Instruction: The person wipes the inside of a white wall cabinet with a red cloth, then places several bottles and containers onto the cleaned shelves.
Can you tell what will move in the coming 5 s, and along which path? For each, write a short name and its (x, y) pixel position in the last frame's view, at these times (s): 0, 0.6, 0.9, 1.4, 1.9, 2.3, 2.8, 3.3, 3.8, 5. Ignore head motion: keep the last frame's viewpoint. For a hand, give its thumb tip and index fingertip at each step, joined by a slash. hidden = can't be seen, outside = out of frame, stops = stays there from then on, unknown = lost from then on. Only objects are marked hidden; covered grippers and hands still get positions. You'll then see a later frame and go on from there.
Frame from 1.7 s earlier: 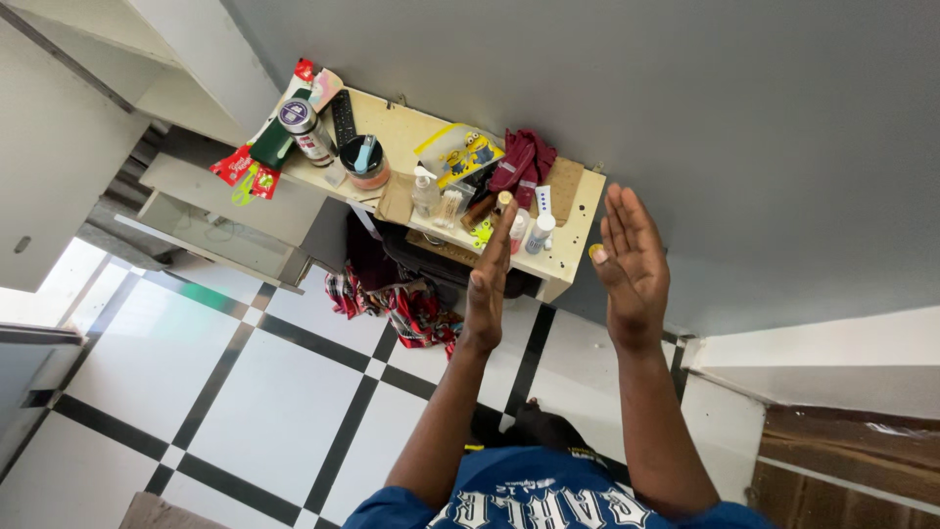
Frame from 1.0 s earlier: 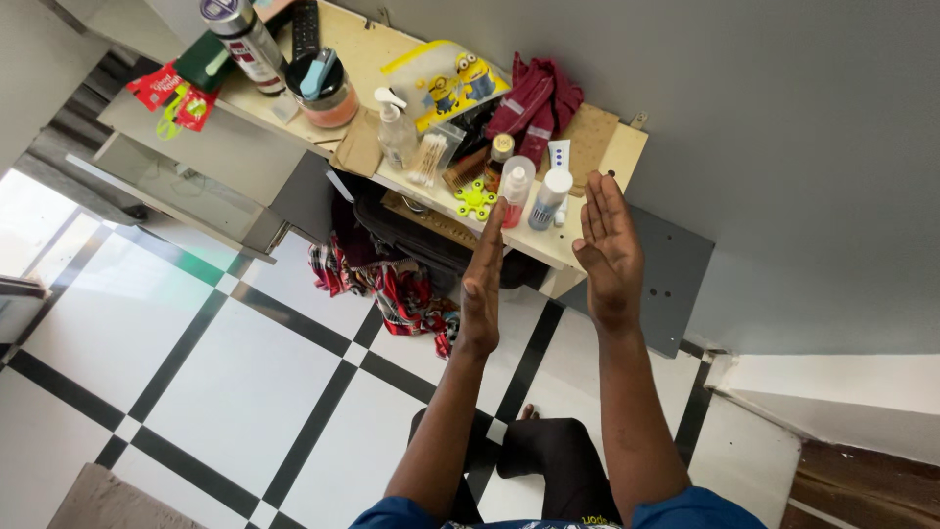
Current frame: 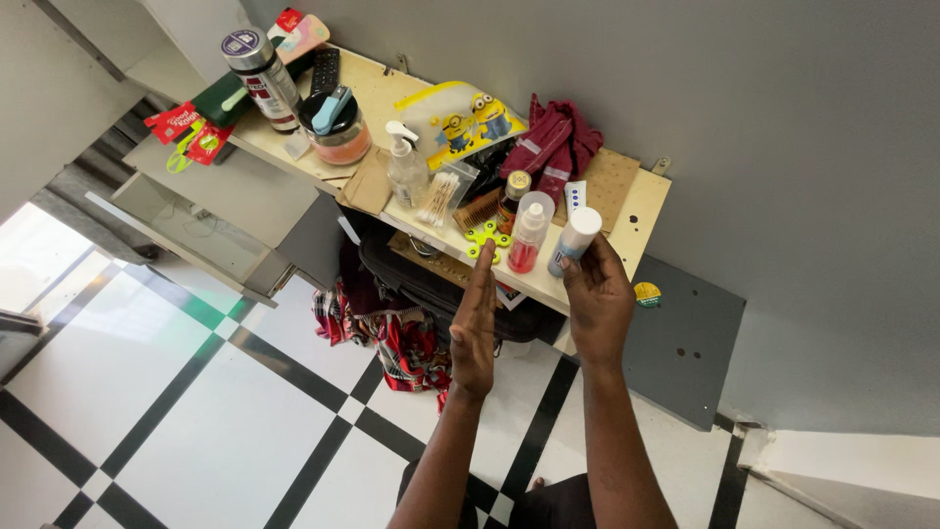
blue dry shampoo can with white cap: (574, 242) (751, 246) hidden hidden hidden hidden hidden outside outside outside
left hand: (453, 331)/(482, 249) (447, 383)/(490, 244) (403, 511)/(493, 251) unknown
right hand: (563, 262)/(590, 230) (669, 260)/(692, 205) (771, 285)/(780, 193) unknown

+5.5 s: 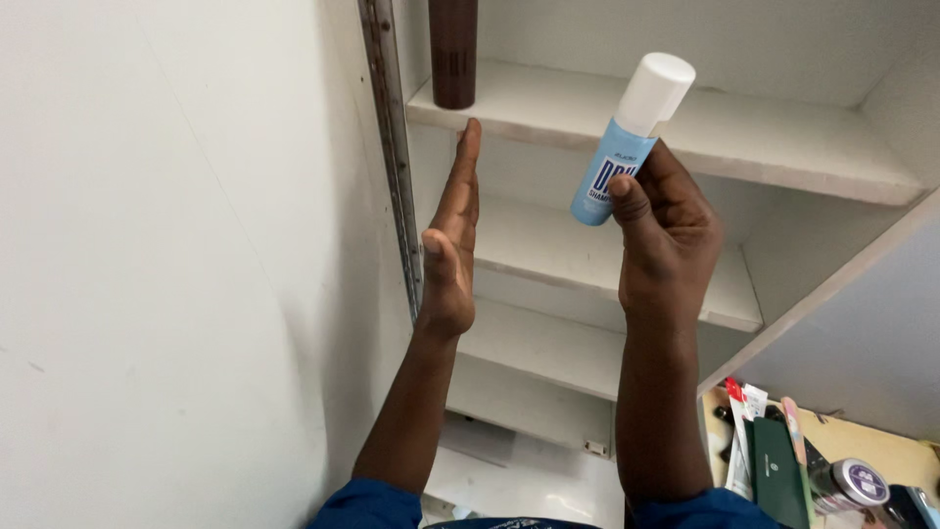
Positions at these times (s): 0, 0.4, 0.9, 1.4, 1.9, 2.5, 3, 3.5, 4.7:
blue dry shampoo can with white cap: (632, 140) (572, 69) (540, 60) (540, 50) (517, 43) (506, 38) (511, 63) (511, 63) hidden
left hand: (425, 247)/(469, 133) (391, 183)/(443, 81) (392, 162)/(446, 77) (385, 162)/(439, 74) (385, 164)/(439, 76) (381, 163)/(438, 70) (401, 203)/(447, 108) (498, 349)/(523, 223) outside/(724, 483)
right hand: (618, 180)/(638, 134) (559, 93)/(578, 57) (526, 73)/(551, 45) (521, 75)/(556, 47) (495, 82)/(536, 28) (491, 77)/(509, 60) (565, 123)/(579, 74) (707, 311)/(675, 222) outside

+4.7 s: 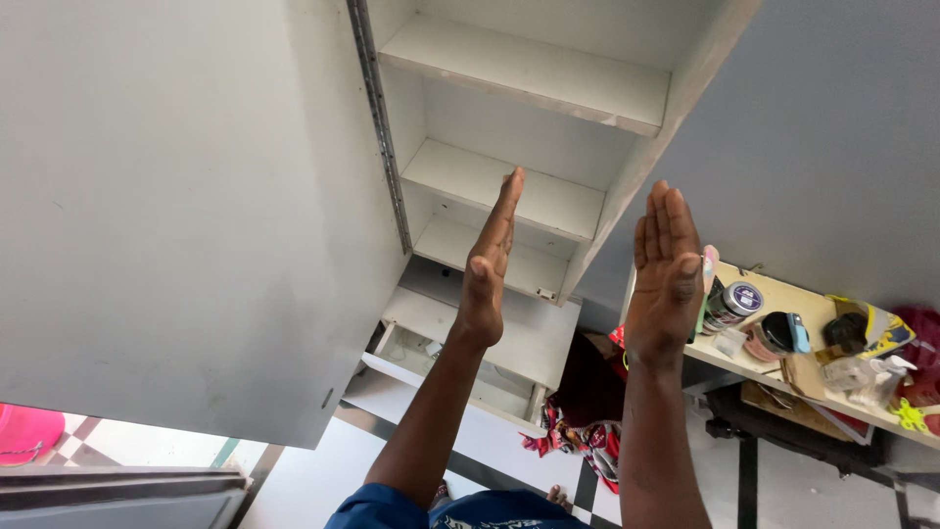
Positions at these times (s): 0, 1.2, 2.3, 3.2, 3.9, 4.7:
clear spray bottle with red liquid: (933, 423) (933, 423) (933, 423) (933, 423) (933, 423) outside
left hand: (471, 267)/(509, 177) outside/(933, 388) outside outside outside outside
right hand: (695, 262)/(678, 193) outside outside outside outside outside

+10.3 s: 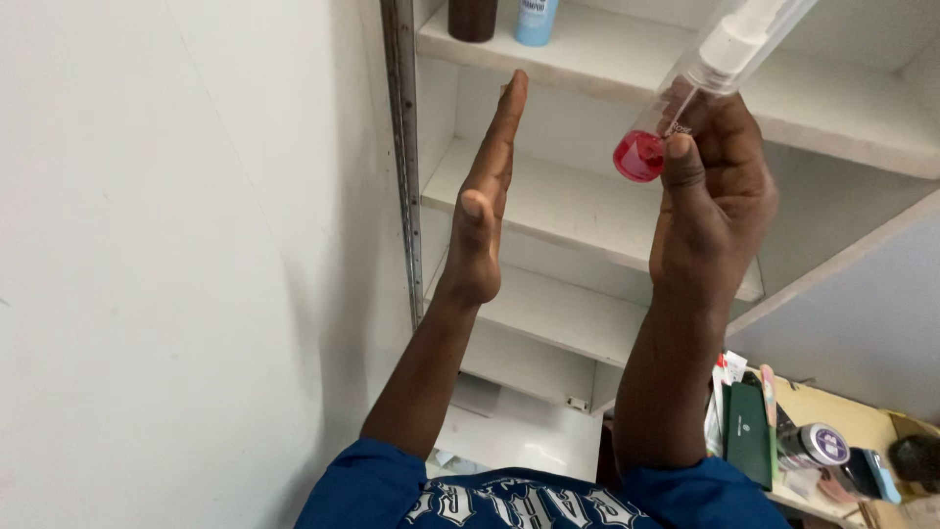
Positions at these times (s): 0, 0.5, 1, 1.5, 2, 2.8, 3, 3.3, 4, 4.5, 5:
blue dry shampoo can with white cap: (538, 19) (538, 19) (538, 19) (538, 19) (538, 19) (538, 19) (538, 19) (538, 19) outside outside outside
clear spray bottle with red liquid: (702, 81) outside outside outside outside outside outside outside outside outside outside
left hand: (466, 214)/(508, 100) (465, 115)/(501, 19) (461, 104)/(493, 13) (448, 103)/(476, 13) (434, 100)/(460, 12) (418, 111)/(444, 19) (408, 111)/(436, 19) (401, 114)/(431, 22) (380, 118)/(410, 27) (385, 119)/(416, 26) (391, 122)/(422, 29)
right hand: (680, 140)/(700, 92) (628, 17)/outside (593, 23)/outside (556, 24)/outside (565, 26)/outside (552, 24)/outside (562, 35)/outside (575, 38)/outside (505, 26)/outside (520, 9)/outside (571, 28)/outside

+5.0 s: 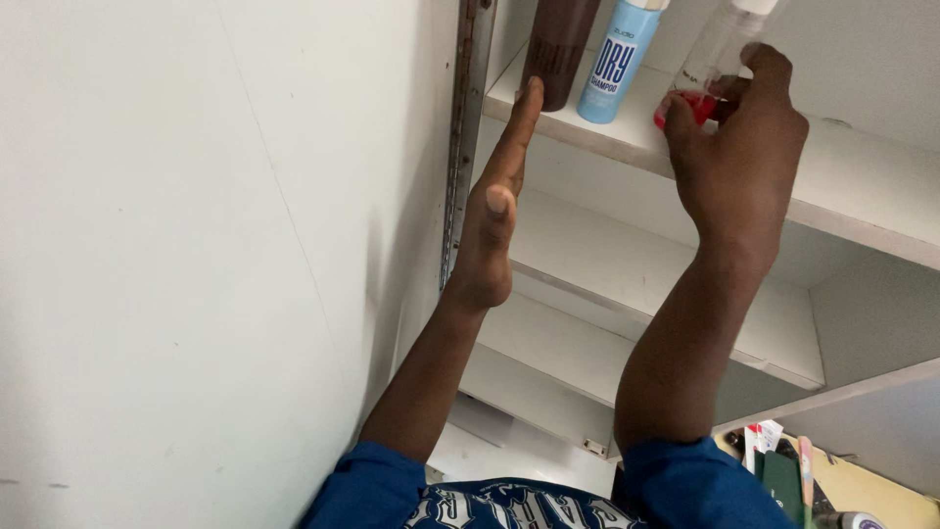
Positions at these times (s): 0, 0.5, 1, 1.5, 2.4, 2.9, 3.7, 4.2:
clear spray bottle with red liquid: (715, 53) (689, 62) (679, 92) (679, 92) hidden hidden hidden hidden
left hand: (489, 209)/(524, 100) (493, 213)/(530, 105) (510, 245)/(546, 134) (544, 374)/(571, 245) outside unknown
right hand: (673, 107)/(750, 54) (659, 116)/(718, 69) (718, 205)/(771, 152) (734, 363)/(756, 293) outside unknown

